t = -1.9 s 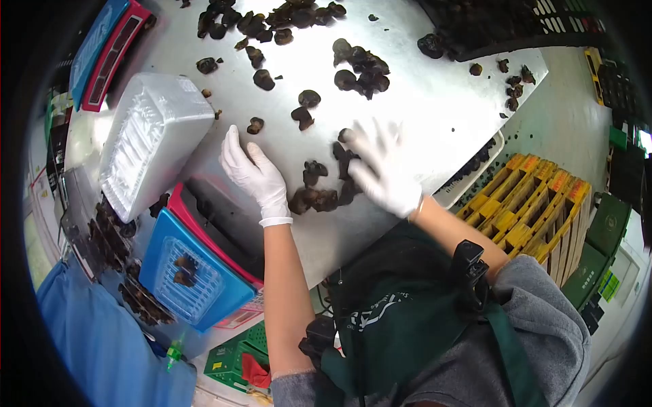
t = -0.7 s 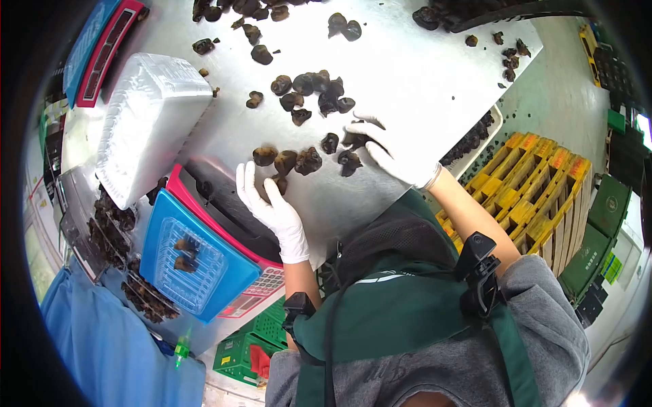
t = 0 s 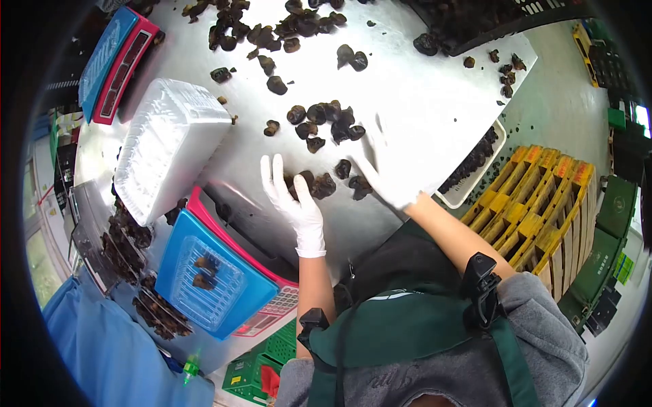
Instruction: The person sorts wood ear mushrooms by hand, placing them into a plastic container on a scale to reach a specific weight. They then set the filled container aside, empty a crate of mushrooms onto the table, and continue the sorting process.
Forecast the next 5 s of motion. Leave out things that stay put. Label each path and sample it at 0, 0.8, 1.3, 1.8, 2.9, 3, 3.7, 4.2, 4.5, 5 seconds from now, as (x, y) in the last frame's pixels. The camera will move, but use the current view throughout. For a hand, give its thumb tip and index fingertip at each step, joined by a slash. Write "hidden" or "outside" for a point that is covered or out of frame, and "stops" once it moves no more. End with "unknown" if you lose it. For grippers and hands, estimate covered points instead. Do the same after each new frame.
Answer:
large handful of wood ear mushrooms: (322, 183) (307, 169) (324, 169) (324, 169) (324, 169) (324, 169) (327, 154) (334, 128) (334, 128) (330, 132)
left hand: (295, 175)/(277, 156) (275, 144)/(270, 125) (262, 128)/(255, 112) (277, 88)/(259, 70) (287, 79)/(260, 58) (286, 79)/(260, 58) (270, 79)/(258, 61) stops
right hand: (355, 158)/(369, 122) (326, 151)/(305, 140) (306, 12)/(312, 5) (505, 109)/(506, 105) (368, 22)/(364, 7) outside (357, 129)/(340, 103) (350, 25)/(349, 5) (372, 33)/(369, 21) (340, 88)/(321, 76)

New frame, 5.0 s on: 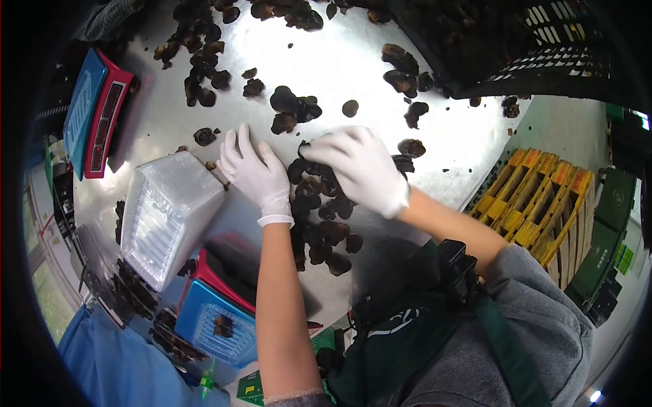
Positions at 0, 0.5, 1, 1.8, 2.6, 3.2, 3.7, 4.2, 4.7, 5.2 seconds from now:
large handful of wood ear mushrooms: (324, 209) (333, 208) (325, 214) (337, 204) (328, 202) (328, 202) (328, 202) (329, 205) (328, 214) (325, 231)
left hand: (262, 144)/(243, 126) (263, 141)/(245, 125) (270, 136)/(260, 119) (335, 199)/(343, 173) (302, 267)/(293, 253) (297, 278)/(290, 266) (283, 238)/(268, 222) (304, 247)/(285, 232) (302, 250)/(278, 234) (285, 239)/(273, 216)
right hand: (332, 164)/(310, 156) (485, 157)/(512, 144) (355, 173)/(347, 162) (408, 169)/(405, 151) (415, 107)/(413, 97) (495, 150)/(499, 142) (322, 131)/(317, 111) (332, 150)/(326, 140) (496, 139)/(498, 123) (304, 257)/(290, 245)

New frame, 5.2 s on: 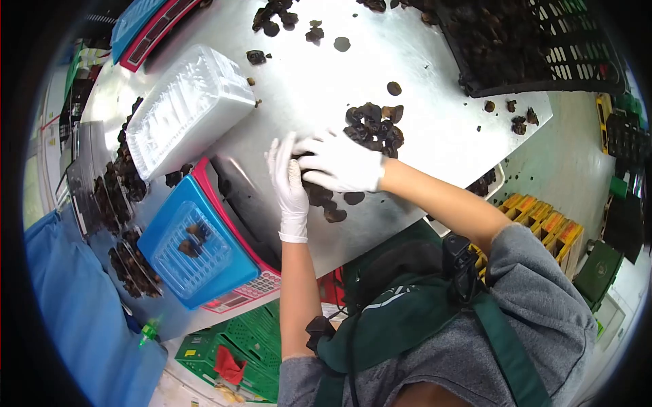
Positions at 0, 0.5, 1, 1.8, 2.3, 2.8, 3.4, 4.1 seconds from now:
large handful of wood ear mushrooms: (334, 171) (344, 173) (312, 176) (189, 249) stops
left hand: (298, 158)/(294, 137) (343, 209)/(310, 157) (306, 205)/(281, 164) (174, 298)/(143, 274) (171, 315)/(157, 305) (187, 308)/(176, 296) (190, 317)/(181, 307) unknown
right hand: (310, 179)/(301, 165) (370, 200)/(342, 144) (321, 192)/(295, 161) (181, 260)/(151, 237) (405, 178)/(410, 157) (347, 194)/(343, 172) (178, 279)/(166, 276) (163, 228)/(156, 227)

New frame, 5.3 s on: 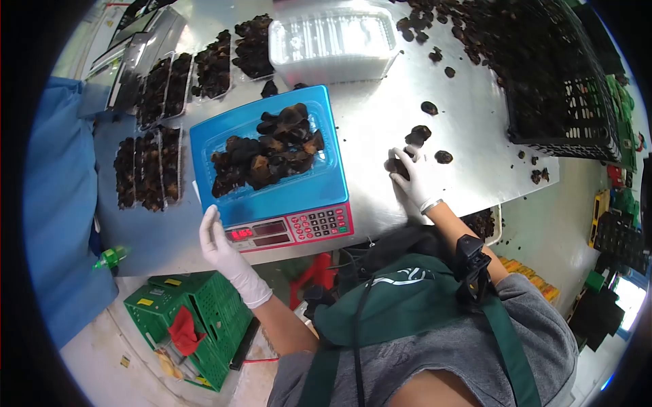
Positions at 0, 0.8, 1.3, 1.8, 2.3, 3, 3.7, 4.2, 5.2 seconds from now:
clear plastic tray: (268, 155) (268, 155) (268, 155) (268, 155) (212, 160) (166, 168) stops
clear plastic tray: hidden hidden hidden hidden hidden (206, 61) (316, 39) (265, 151) (264, 158)
large handful of wood ear mushrooms: (267, 155) (267, 155) (267, 155) (267, 155) (213, 160) (166, 168) stops
left hand: (214, 223)/(211, 208) (218, 253)/(214, 239) (217, 285)/(211, 272) (206, 209)/(198, 195) (171, 208)/(170, 202) (140, 216)/(138, 214) (151, 250)/(151, 242) (186, 216)/(175, 202) (413, 186)/(401, 134)
right hand: (394, 177)/(395, 150) (276, 152)/(250, 131) (416, 191)/(409, 186) (345, 149)/(337, 131) (235, 119)/(228, 107) (133, 127)/(128, 126) (319, 59)/(326, 57) (270, 189)/(273, 184) (425, 154)/(426, 115)

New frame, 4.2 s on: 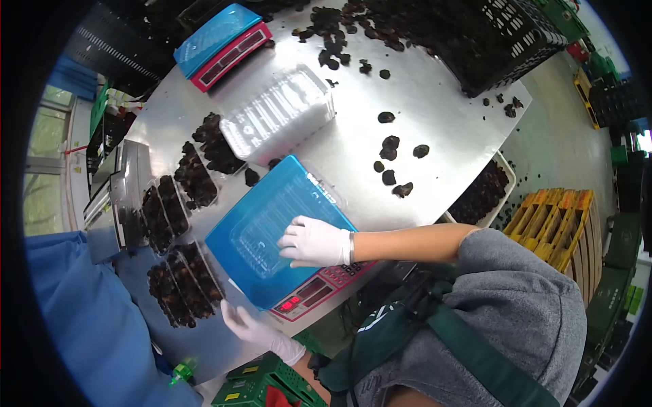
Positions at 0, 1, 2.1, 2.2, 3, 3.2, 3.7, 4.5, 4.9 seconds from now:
small handful of wood ear mushrooms: (390, 155) (388, 160) (297, 218) (280, 231) (284, 219) stops
loose cluster of wood ear mushrooms: hidden hidden hidden hidden hidden hidden hidden (419, 92) (400, 106)
left hand: (237, 310)/(223, 303) (407, 192)/(373, 157) (301, 216)/(288, 200) (283, 240)/(268, 222) (387, 137)/(378, 119) (378, 125)/(365, 109) stops
right hand: (292, 260)/(293, 255) (403, 159)/(385, 126) (319, 215)/(298, 196) (306, 227)/(283, 212) (457, 135)/(461, 119) (508, 141)/(513, 131) (467, 24)/(486, 26) (416, 124)/(412, 104) (417, 60)/(421, 47)

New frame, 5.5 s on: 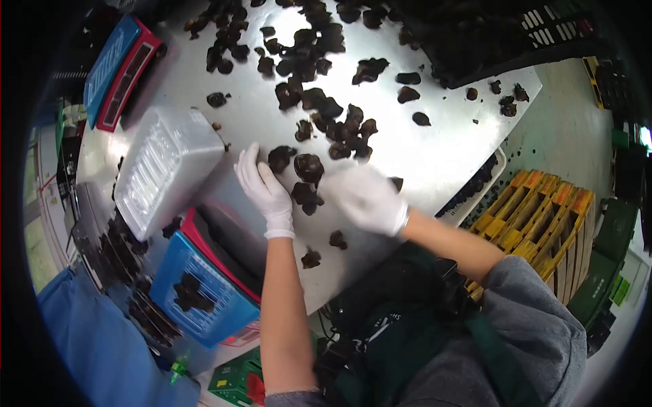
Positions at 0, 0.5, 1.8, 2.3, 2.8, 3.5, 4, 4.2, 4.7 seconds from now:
loose cluster of wood ear mushrooms: (331, 142) (324, 165) (318, 170) (318, 170) (318, 170) (290, 199) (292, 204) stops
left hand: (264, 162)/(257, 145) (289, 251)/(268, 233) (315, 284)/(306, 272) (323, 268)/(313, 256) (301, 266)/(289, 256) (277, 192)/(250, 173) (280, 232)/(254, 209) (281, 230)/(257, 208) (285, 227)/(258, 208)
right hand: (338, 201)/(323, 188) (324, 136)/(315, 118) (370, 183)/(358, 177) (495, 169)/(512, 151) (357, 251)/(345, 245) (294, 201)/(286, 173) (300, 105)/(288, 82) (349, 182)/(328, 176) (345, 159)/(342, 129)

